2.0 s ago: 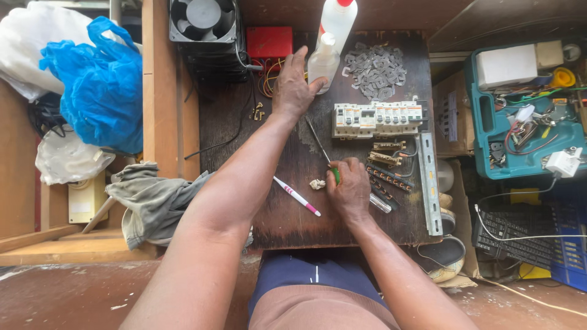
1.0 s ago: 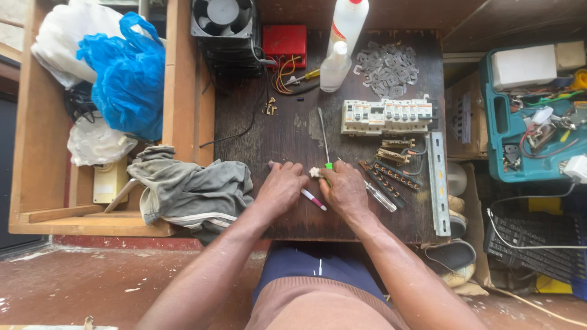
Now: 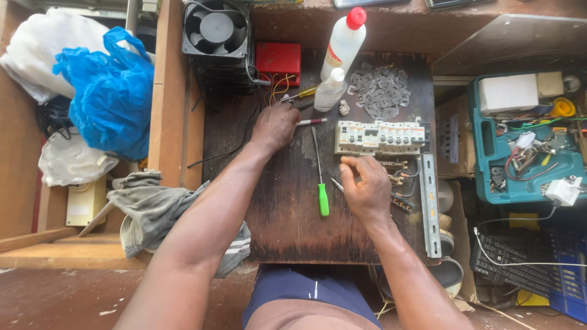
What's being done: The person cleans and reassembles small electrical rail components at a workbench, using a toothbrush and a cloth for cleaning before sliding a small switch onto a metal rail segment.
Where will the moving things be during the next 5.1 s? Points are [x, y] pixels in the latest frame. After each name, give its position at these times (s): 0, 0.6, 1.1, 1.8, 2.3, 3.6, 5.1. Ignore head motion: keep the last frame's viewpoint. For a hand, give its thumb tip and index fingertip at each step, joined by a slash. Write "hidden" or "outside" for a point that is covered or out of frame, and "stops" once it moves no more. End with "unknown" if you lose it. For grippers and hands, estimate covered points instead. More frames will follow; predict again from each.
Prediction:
pink and white toothbrush: [305, 123] [295, 119] [295, 119] [295, 119] [289, 110] [287, 132] [287, 132]
green-handled screwdriver: [320, 172] [322, 170] [322, 167] [322, 167] [322, 167] [322, 167] [378, 221]
grey cloth with white stripes: [160, 213] [160, 213] [185, 245] [267, 221] [267, 206] [241, 241] [300, 218]
left hand: [293, 122]/[298, 121] [265, 120]/[268, 101] [232, 240]/[237, 228] [264, 154]/[256, 139] [263, 112]/[258, 108] [132, 239]/[139, 211] [319, 216]/[309, 172]
right hand: [345, 165]/[346, 161] [318, 192]/[324, 179] [267, 273]/[268, 220] [253, 231]/[290, 187] [269, 217]/[279, 177] [218, 236]/[208, 205] [379, 247]/[397, 238]

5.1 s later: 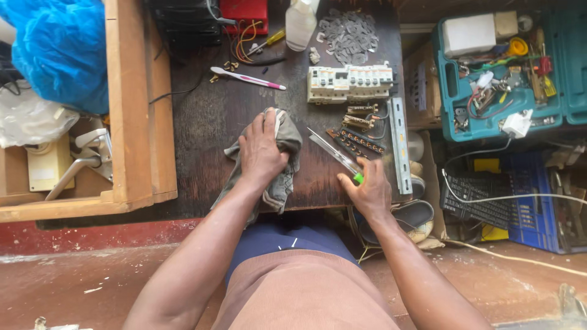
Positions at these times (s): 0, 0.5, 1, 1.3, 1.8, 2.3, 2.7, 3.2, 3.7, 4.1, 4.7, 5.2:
green-handled screwdriver: [342, 160] [344, 150] [368, 172] [372, 162] [309, 154] [277, 155] stops
grey cloth with white stripes: [266, 160] [265, 166] [295, 201] [256, 153] [163, 250] [75, 189] [55, 187] [45, 205] stops
slotted metal rail with label: [400, 145] [400, 145] [400, 145] [400, 145] [400, 145] [400, 145] [400, 145] [400, 145] [404, 138] [398, 152] [404, 150] [313, 145]
left hand: [283, 155]/[269, 110] [282, 161]/[277, 117] [330, 220]/[358, 201] [268, 157]/[280, 125] [212, 228]/[220, 209] [49, 189]/outside [63, 175]/outside [238, 124]/[265, 125] [296, 166]/[295, 155] [316, 175]/[317, 163] [311, 171]/[311, 160] [246, 161]/[250, 157]
right hand: [342, 178]/[358, 168] [343, 159]/[358, 153] [359, 164]/[369, 168] [365, 158]/[373, 163] [307, 163]/[315, 162] [271, 166]/[278, 160] [279, 165]/[286, 155] [337, 136]/[297, 121] [401, 148]/[421, 140] [399, 159]/[410, 158] [406, 159]/[416, 154] [334, 167]/[334, 157]

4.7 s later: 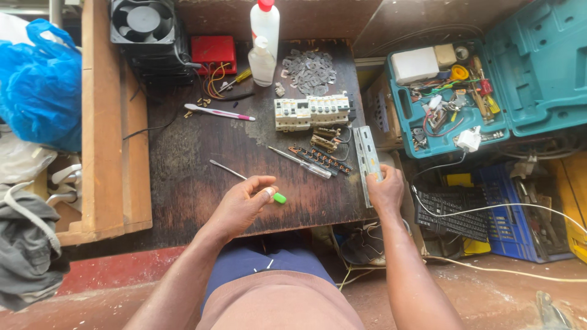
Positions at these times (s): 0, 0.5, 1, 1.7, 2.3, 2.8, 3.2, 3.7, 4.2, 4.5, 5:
green-handled screwdriver: [248, 181] [248, 181] [248, 181] [263, 174] [260, 173] [275, 171] [276, 173] [283, 180] [283, 180] [283, 180] [287, 161]
slotted metal rail with label: [370, 165] [277, 167] [215, 171] [224, 173] [234, 181] [233, 182] [230, 186] [249, 181] [235, 182] stops
left hand: [272, 191]/[274, 181] [212, 188]/[218, 183] [173, 184]/[172, 174] [179, 181]/[178, 171] [185, 183]/[184, 176] [183, 189]/[184, 182] [178, 194]/[169, 184] [190, 175]/[187, 165] [212, 169]/[212, 160] [253, 140]/[247, 122] [283, 111]/[280, 86]
right hand: [371, 174]/[379, 167] [297, 186]/[296, 177] [230, 184]/[232, 173] [271, 190]/[277, 177] [267, 190]/[275, 167] [285, 189]/[290, 171] [283, 188]/[285, 174] [230, 215]/[232, 206] [241, 158]/[245, 150] [297, 149]/[303, 140] [297, 170]/[299, 166]

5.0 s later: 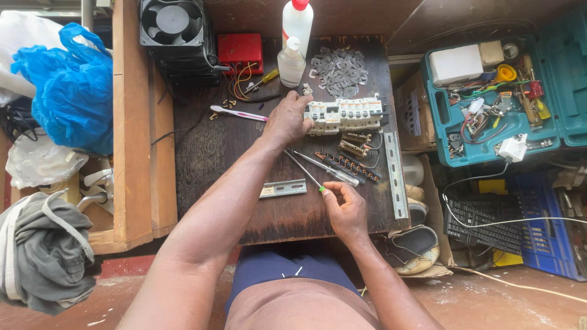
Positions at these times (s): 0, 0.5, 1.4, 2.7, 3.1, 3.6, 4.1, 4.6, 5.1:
green-handled screwdriver: [315, 181] [315, 183] [303, 184] stops
grey cloth with white stripes: [44, 252] [44, 252] [20, 249] [59, 235] outside [24, 259] stops
small white circuit breaker switch: [309, 117] [301, 122] [268, 192] [176, 189] [250, 190] [255, 202] [253, 205] [252, 207] [262, 207]
left hand: [312, 125]/[310, 98] [307, 124]/[301, 109] [85, 205]/[41, 189] outside [57, 212]/[24, 193] [235, 210]/[239, 195] [251, 228]/[246, 202] [253, 230]/[245, 204] [162, 216]/[150, 201]
right hand: [325, 190]/[326, 185] [328, 194]/[328, 190] [274, 194]/[264, 192] [176, 194]/[175, 182] [251, 203]/[253, 184] [260, 213]/[258, 193] [261, 211]/[255, 194] [260, 214]/[251, 201] [271, 202]/[260, 192]

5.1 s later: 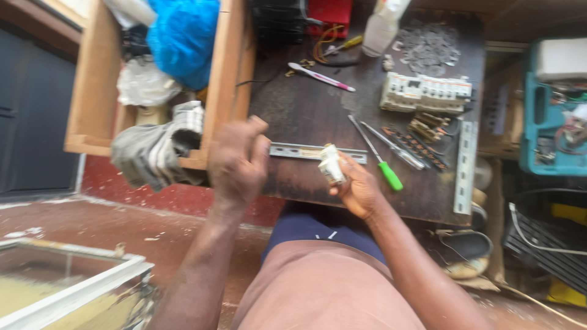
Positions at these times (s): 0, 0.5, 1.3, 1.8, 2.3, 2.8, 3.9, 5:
grey cloth with white stripes: [156, 149] [149, 137] [154, 141] [156, 142] [161, 141] [169, 147] stops
small white circuit breaker switch: [331, 165] [253, 123] [232, 123] [237, 126] [242, 128] [329, 146] [337, 169] [345, 171]
left hand: [265, 139]/[260, 123] [189, 146]/[200, 139] [209, 140]/[205, 123] [216, 137]/[218, 128] [212, 130]/[213, 126] [311, 166]/[306, 136] [329, 166]/[328, 158] [342, 196]/[335, 177]
right hand: [345, 160]/[334, 150] [262, 123]/[259, 103] [239, 117]/[228, 110] [241, 119]/[233, 116] [249, 124]/[242, 117] [340, 143]/[323, 136] [354, 175]/[345, 164] [355, 168]/[351, 153]

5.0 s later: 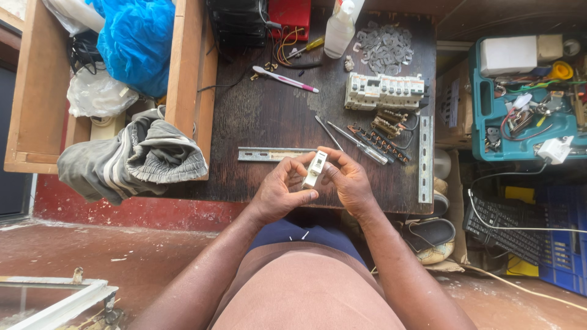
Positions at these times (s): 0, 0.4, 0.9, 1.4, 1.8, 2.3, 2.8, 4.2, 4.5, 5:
small white circuit breaker switch: [316, 169] [315, 166] [308, 169] [309, 170] [309, 167] [311, 165] [310, 165] [301, 146] stops
left hand: [315, 194]/[306, 175] [313, 179]/[308, 162] [303, 168]/[304, 154] [303, 170]/[304, 154] [305, 179]/[305, 153] [304, 185]/[305, 153] [304, 186]/[305, 152] [298, 155]/[294, 133] stops
right hand: [325, 165]/[320, 151] [323, 165]/[317, 158] [316, 170]/[313, 158] [317, 171]/[314, 159] [317, 173]/[316, 160] [318, 173]/[317, 161] [317, 172]/[316, 159] [306, 162]/[304, 155] [304, 171]/[304, 151] [304, 174]/[304, 153]

